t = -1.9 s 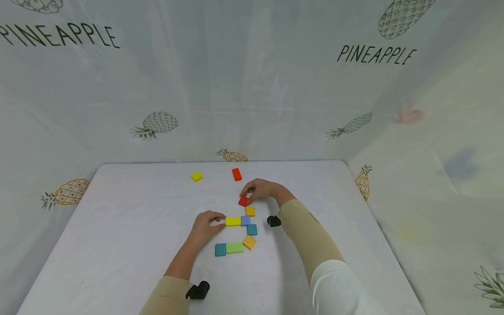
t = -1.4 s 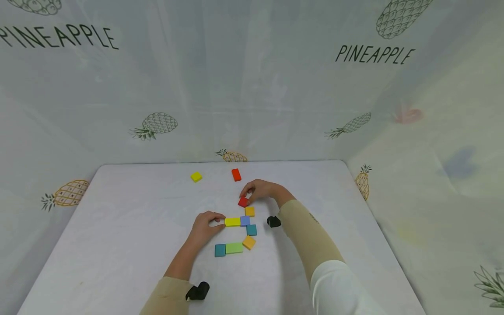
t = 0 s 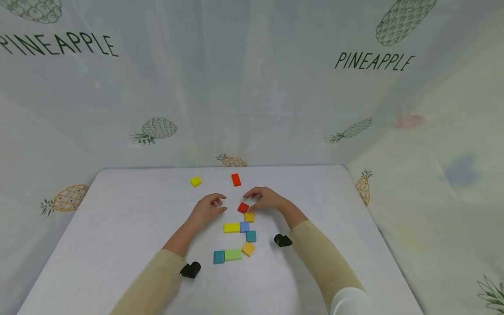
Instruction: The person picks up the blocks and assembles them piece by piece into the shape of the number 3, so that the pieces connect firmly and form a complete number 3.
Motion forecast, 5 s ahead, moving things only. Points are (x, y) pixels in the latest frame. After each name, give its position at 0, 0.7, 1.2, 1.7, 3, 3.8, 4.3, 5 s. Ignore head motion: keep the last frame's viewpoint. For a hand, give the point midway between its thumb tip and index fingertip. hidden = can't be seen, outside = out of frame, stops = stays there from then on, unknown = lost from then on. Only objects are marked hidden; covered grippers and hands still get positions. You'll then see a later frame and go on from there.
red-orange rectangular block: (236, 179) (236, 179) (236, 181) (233, 187) (228, 205) stops
left hand: (226, 206) (235, 188) (239, 187) (236, 191) (231, 210) (223, 208) stops
right hand: (245, 206) (250, 223) (251, 230) (250, 229) (251, 233) stops

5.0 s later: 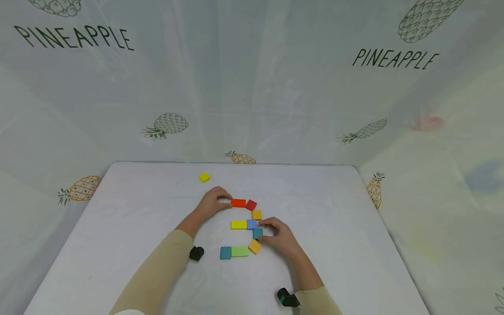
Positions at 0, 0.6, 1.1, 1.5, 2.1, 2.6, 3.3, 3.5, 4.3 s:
small yellow square block: (205, 178) (205, 178) (205, 178) (205, 178) (205, 177) (204, 179) (212, 192) (216, 195) (225, 202)
left hand: (232, 204) (232, 204) (215, 191) (206, 179) (204, 179) (204, 181) (213, 194) (216, 198) (226, 205)

